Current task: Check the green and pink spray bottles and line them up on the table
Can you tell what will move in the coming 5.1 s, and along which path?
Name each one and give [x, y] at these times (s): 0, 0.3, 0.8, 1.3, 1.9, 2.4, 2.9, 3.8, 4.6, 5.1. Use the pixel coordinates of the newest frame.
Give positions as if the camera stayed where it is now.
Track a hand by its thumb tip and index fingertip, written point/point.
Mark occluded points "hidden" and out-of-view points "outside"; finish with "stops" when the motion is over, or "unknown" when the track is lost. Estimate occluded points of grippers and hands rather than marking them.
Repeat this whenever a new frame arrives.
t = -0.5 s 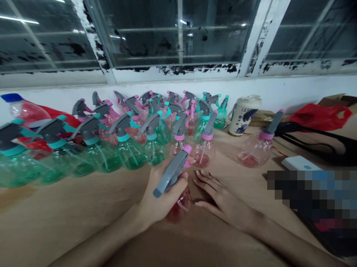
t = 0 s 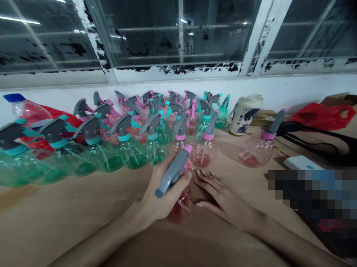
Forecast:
pink spray bottle with grey trigger head: [177, 190] [177, 190] [178, 189] [177, 190] [176, 192] [178, 191] [187, 190] [242, 187] [241, 184] [237, 152]
left hand: [187, 173]/[188, 173] [185, 173]/[186, 178] [186, 173]/[184, 177] [187, 172]/[185, 177] [189, 173]/[187, 176] [189, 168]/[187, 173] [203, 172]/[197, 166] [266, 172]/[261, 161] [271, 172]/[263, 156] [234, 167]/[227, 144]
right hand: [200, 205]/[195, 181] [200, 206]/[195, 181] [200, 206]/[195, 182] [200, 205]/[194, 181] [200, 205]/[194, 180] [201, 211]/[196, 179] [201, 217]/[196, 174] [230, 216]/[231, 179] [227, 214]/[233, 172] [228, 168]/[238, 146]

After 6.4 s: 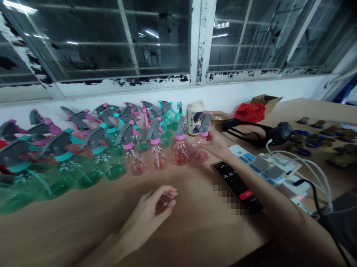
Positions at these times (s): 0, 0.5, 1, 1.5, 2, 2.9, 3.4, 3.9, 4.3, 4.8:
pink spray bottle with grey trigger head: [201, 143] [175, 188] [113, 210] [101, 215] [102, 213] [104, 210] [101, 211] [98, 214] [102, 210] [105, 209]
left hand: [174, 201]/[177, 196] [161, 205]/[157, 176] [116, 199]/[116, 183] [108, 197]/[110, 195] unknown
right hand: [195, 143]/[202, 136] [163, 210]/[172, 179] [87, 261]/[109, 207] [143, 218]/[145, 191] [151, 209]/[147, 192] [152, 214]/[146, 193] stops

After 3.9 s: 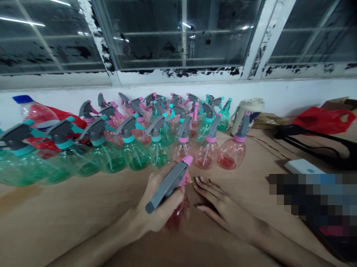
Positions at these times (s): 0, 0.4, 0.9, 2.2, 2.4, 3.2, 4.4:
left hand: [180, 186]/[182, 190] [181, 184]/[183, 184] [182, 181]/[186, 182] [181, 184]/[188, 179] [180, 182]/[189, 176] [181, 186]/[187, 180] [180, 184]/[185, 179]

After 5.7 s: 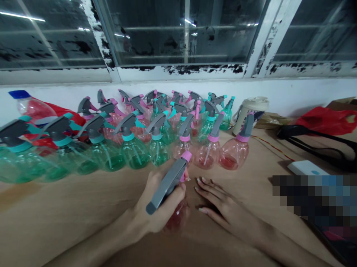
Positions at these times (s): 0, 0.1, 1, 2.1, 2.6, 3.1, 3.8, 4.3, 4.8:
pink spray bottle with grey trigger head: [175, 198] [174, 197] [187, 197] [266, 146] [264, 151] stops
left hand: [182, 183]/[186, 184] [181, 182]/[182, 184] [196, 180]/[196, 182] [217, 213]/[216, 187] [195, 210]/[197, 188] [68, 212]/[74, 202] unknown

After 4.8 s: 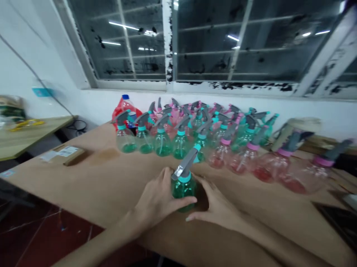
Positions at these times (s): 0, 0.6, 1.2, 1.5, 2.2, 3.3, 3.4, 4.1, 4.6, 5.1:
green spray bottle with grey trigger head: [184, 185] [225, 176] [234, 166] [233, 166] [233, 163] stops
left hand: [195, 199]/[180, 180] [235, 169]/[232, 163] [230, 163]/[229, 166] [228, 168]/[231, 159] [224, 169]/[231, 162] [224, 167]/[228, 166] [224, 168]/[228, 166] [225, 168]/[229, 165] [222, 167]/[226, 167] [223, 168]/[229, 164]
right hand: [188, 220]/[191, 175] [210, 215]/[209, 172] [232, 210]/[228, 178] [232, 208]/[227, 179] stops

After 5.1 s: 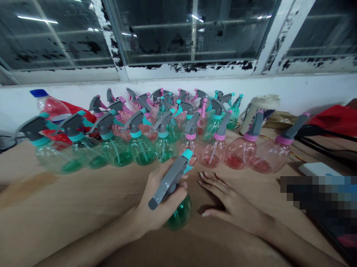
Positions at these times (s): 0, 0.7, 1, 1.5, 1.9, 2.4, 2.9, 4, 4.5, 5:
green spray bottle with grey trigger head: [175, 196] [175, 195] [175, 196] [174, 194] [175, 194] [173, 194] hidden [101, 220] outside hidden
left hand: [183, 183]/[189, 176] [183, 183]/[189, 180] [183, 183]/[188, 180] [181, 181]/[183, 179] [183, 180]/[186, 179] [182, 180]/[183, 182] unknown

